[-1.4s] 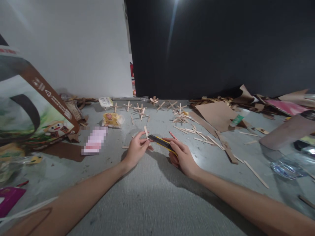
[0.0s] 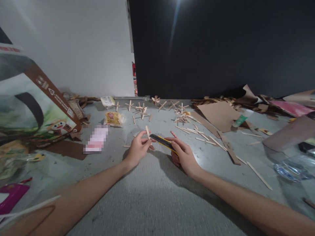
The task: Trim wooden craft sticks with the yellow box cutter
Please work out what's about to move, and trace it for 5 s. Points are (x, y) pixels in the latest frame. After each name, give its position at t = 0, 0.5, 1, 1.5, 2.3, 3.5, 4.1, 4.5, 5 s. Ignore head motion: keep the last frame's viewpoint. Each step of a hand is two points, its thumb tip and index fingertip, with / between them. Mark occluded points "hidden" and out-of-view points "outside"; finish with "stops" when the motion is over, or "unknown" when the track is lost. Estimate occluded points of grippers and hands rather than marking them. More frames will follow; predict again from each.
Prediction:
yellow and black box cutter: (164, 142) (165, 147) (165, 148) (164, 148) (164, 142) (166, 150) (167, 152) (164, 154) (163, 153)
wooden craft stick: (148, 133) (149, 136) (149, 135) (149, 136) (149, 135) (151, 136) stops
left hand: (154, 139)/(151, 134) (151, 143)/(153, 135) (151, 144)/(153, 137) (151, 145)/(153, 138) (151, 145)/(153, 138) (157, 143)/(153, 131) (158, 146)/(156, 135) stops
right hand: (170, 141)/(163, 140) (168, 151)/(159, 145) (167, 150)/(159, 146) (165, 153)/(158, 148) (166, 142)/(159, 144) (166, 155)/(159, 143) (166, 156)/(160, 147) (163, 157)/(158, 149) (162, 154)/(157, 146)

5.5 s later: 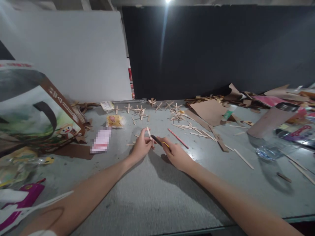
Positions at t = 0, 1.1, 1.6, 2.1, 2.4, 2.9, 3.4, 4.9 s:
yellow and black box cutter: (162, 143) (158, 144) (157, 140) (156, 138) (163, 140) (171, 143) (168, 148) (181, 135)
wooden craft stick: (149, 134) (148, 134) (146, 133) (146, 133) (151, 135) (157, 139) (155, 139) hidden
left hand: (156, 140)/(151, 132) (155, 141)/(151, 133) (153, 140)/(148, 132) (152, 139)/(147, 133) (159, 142)/(154, 134) (160, 148)/(160, 137) (159, 146)/(158, 137) (168, 163)/(178, 163)
right hand: (162, 145)/(156, 142) (158, 147)/(152, 142) (157, 140)/(152, 141) (155, 139)/(150, 141) (162, 139)/(155, 143) (171, 141)/(163, 141) (169, 148)/(161, 144) (183, 137)/(178, 129)

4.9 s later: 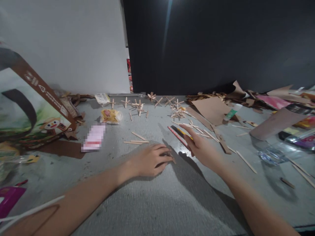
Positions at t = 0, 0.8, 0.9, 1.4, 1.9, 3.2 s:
yellow and black box cutter: (182, 134) (180, 146) (180, 146) (181, 147) (181, 147) (171, 145)
left hand: (167, 164)/(177, 165) (164, 156)/(172, 152) stops
right hand: (184, 136)/(179, 127) (181, 145)/(174, 145) (181, 145)/(174, 145) (181, 146)/(175, 146) (182, 146)/(175, 146) (177, 143)/(177, 148)

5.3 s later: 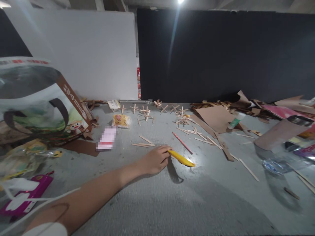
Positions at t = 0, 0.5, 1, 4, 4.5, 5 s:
yellow and black box cutter: (181, 159) (182, 159) (182, 158) hidden (214, 130) (181, 133)

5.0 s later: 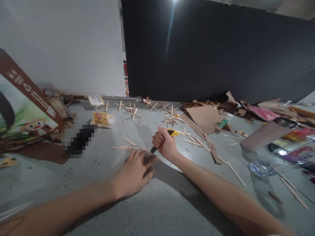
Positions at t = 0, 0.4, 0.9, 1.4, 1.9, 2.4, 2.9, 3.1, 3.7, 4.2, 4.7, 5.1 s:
yellow and black box cutter: (166, 138) (165, 138) (164, 140) (164, 141) (165, 142) (171, 136) (166, 143) (157, 146) (157, 153) (154, 161) (152, 159) (151, 153)
wooden craft stick: hidden hidden hidden hidden hidden (148, 144) (140, 143) (137, 141) (137, 142) (138, 145) stops
left hand: (154, 170)/(158, 159) (153, 169)/(158, 160) (153, 169)/(159, 159) (153, 169)/(159, 159) (151, 168)/(157, 160) (141, 157)/(142, 156) (147, 152)/(142, 142) (145, 148)/(137, 140) (141, 151)/(138, 140) (144, 154)/(140, 142) stops
right hand: (157, 125)/(165, 141) (158, 126)/(165, 142) (156, 130)/(163, 144) (152, 133)/(161, 146) (153, 136)/(163, 148) (163, 126)/(168, 142) (162, 134)/(159, 148) (156, 141)/(153, 139) (157, 156)/(152, 147) (153, 166)/(147, 152) (153, 164)/(144, 159) (153, 158)/(146, 164)

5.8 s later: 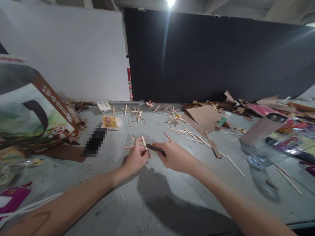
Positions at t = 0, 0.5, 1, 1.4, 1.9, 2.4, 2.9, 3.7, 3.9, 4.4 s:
yellow and black box cutter: (157, 149) (159, 151) (159, 158) (158, 157) (157, 154) (155, 150) (155, 149) (153, 153) stops
right hand: (158, 154)/(152, 157) (162, 156)/(157, 161) (161, 161)/(153, 155) (160, 160)/(152, 155) (159, 160)/(152, 156) (158, 155)/(154, 159) (158, 154)/(156, 159) (157, 159)/(151, 155) (157, 159)/(152, 157) (155, 161)/(150, 154)

